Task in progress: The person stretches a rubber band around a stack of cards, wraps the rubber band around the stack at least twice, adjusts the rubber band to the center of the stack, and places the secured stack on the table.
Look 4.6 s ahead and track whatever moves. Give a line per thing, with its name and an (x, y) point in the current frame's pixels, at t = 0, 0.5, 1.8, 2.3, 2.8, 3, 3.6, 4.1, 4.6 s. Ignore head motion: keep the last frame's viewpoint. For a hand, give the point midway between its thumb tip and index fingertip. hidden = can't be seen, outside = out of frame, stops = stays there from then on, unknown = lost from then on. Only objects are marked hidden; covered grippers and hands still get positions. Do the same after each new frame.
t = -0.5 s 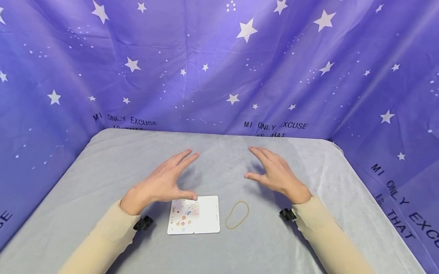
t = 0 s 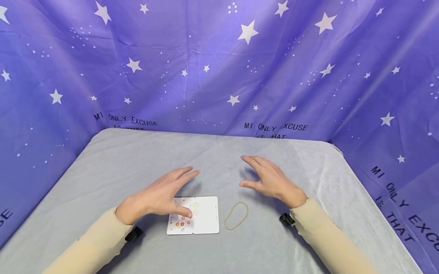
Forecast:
left hand: (198, 193) (193, 203) (193, 217) (193, 217) (193, 220) (193, 221) (193, 221) (194, 217) (194, 202)
right hand: (244, 171) (239, 180) (237, 205) (238, 207) (240, 208) (240, 208) (240, 209) (241, 205) (244, 203)

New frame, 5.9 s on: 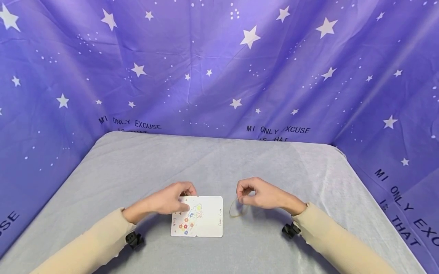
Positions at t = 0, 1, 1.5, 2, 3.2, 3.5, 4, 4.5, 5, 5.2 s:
stack of white floral cards: (198, 216) (198, 196) (198, 197) (199, 197) (204, 189) (206, 185) (208, 181) (209, 178) (210, 176) (212, 174)
tan rubber band: (237, 208) (238, 200) (240, 199) (238, 198) (246, 183) (246, 181) (244, 170) (242, 169) (241, 172) (239, 171)
left hand: (193, 206) (191, 189) (193, 190) (193, 191) (197, 184) (198, 181) (199, 178) (201, 175) (202, 173) (204, 172)
right hand: (244, 203) (246, 196) (247, 195) (246, 193) (251, 180) (253, 175) (250, 176) (244, 172) (235, 174) (232, 173)

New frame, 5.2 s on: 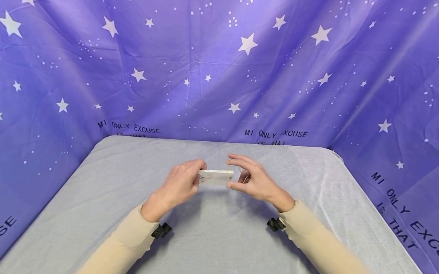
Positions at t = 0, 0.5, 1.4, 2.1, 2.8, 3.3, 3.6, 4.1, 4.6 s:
stack of white floral cards: (211, 177) (213, 173) (216, 168) (217, 169) (217, 166) (217, 165) (215, 163) (212, 159) (220, 167)
tan rubber band: (237, 174) (234, 171) (233, 170) (233, 170) (231, 169) (230, 168) (226, 169) (223, 167) (224, 171)
left hand: (203, 175) (204, 172) (206, 167) (207, 168) (204, 165) (202, 163) (201, 161) (199, 159) (201, 167)
right hand: (231, 175) (229, 172) (231, 172) (233, 172) (237, 172) (238, 172) (239, 179) (245, 168) (246, 163)

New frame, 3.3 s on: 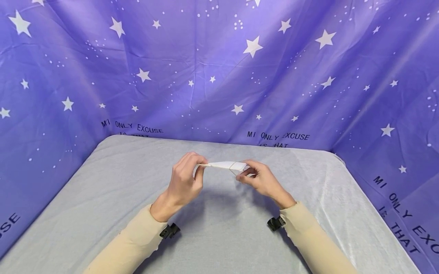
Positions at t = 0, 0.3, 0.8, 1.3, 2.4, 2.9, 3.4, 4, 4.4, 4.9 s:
stack of white floral cards: (221, 165) (219, 164) (216, 160) (224, 167) (220, 167) (230, 180) (226, 180) stops
tan rubber band: (233, 169) (230, 170) (226, 167) (227, 171) (229, 172) (238, 185) (236, 183) (233, 182) (233, 181) (237, 185)
left hand: (206, 163) (205, 161) (204, 159) (206, 167) (206, 170) (216, 181) (215, 180) (214, 180) (214, 181) (218, 183)
right hand: (241, 173) (242, 180) (249, 169) (249, 164) (248, 168) (247, 169) (241, 175) (233, 176) stops

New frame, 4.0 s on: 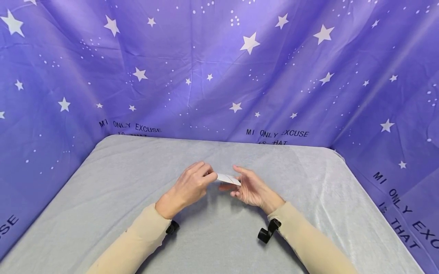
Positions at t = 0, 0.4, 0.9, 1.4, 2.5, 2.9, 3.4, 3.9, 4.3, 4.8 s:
stack of white floral cards: (222, 178) (221, 178) (224, 180) (221, 177) (217, 169) (215, 167) (212, 163) (213, 164) (214, 164) (217, 165)
tan rubber band: (232, 180) (232, 180) (236, 184) (233, 181) (228, 170) (224, 168) (224, 163) stops
left hand: (212, 179) (212, 180) (216, 182) (211, 179) (202, 172) (203, 170) (201, 166) (202, 164) (204, 165) (206, 165)
right hand: (231, 175) (230, 175) (230, 175) (234, 178) (242, 165) (243, 165) (244, 164) (240, 166) stops

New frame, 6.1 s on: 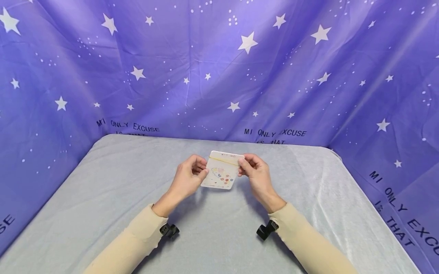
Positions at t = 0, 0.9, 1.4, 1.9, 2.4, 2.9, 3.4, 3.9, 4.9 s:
tan rubber band: (224, 161) (221, 169) (221, 168) (221, 168) (221, 168) (221, 169) stops
right hand: (243, 160) (238, 164) (237, 167) (239, 166) (239, 169) (238, 172) (240, 168) (239, 171) (239, 174)

